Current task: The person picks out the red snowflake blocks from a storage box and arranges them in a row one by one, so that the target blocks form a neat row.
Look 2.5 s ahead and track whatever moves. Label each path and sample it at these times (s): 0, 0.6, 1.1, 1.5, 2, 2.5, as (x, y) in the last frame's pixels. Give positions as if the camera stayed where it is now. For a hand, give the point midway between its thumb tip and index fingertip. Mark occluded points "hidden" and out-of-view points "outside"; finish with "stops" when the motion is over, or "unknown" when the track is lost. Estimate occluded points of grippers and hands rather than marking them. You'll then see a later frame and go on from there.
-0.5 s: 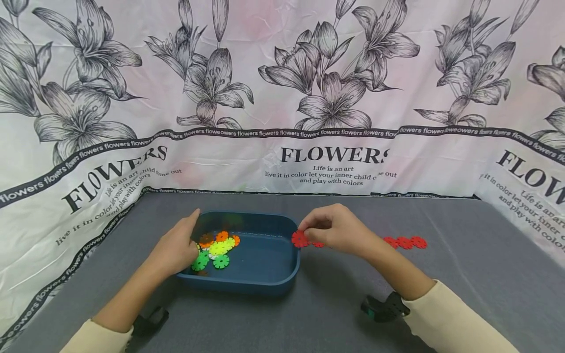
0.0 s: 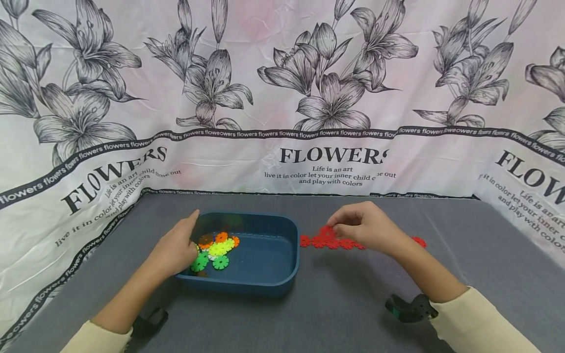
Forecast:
red snowflake block: (327, 233) (361, 232) (398, 232) (420, 239) (436, 241) (435, 242)
right hand: (335, 228) (369, 229) (403, 228) (427, 234) (442, 237) (439, 236)

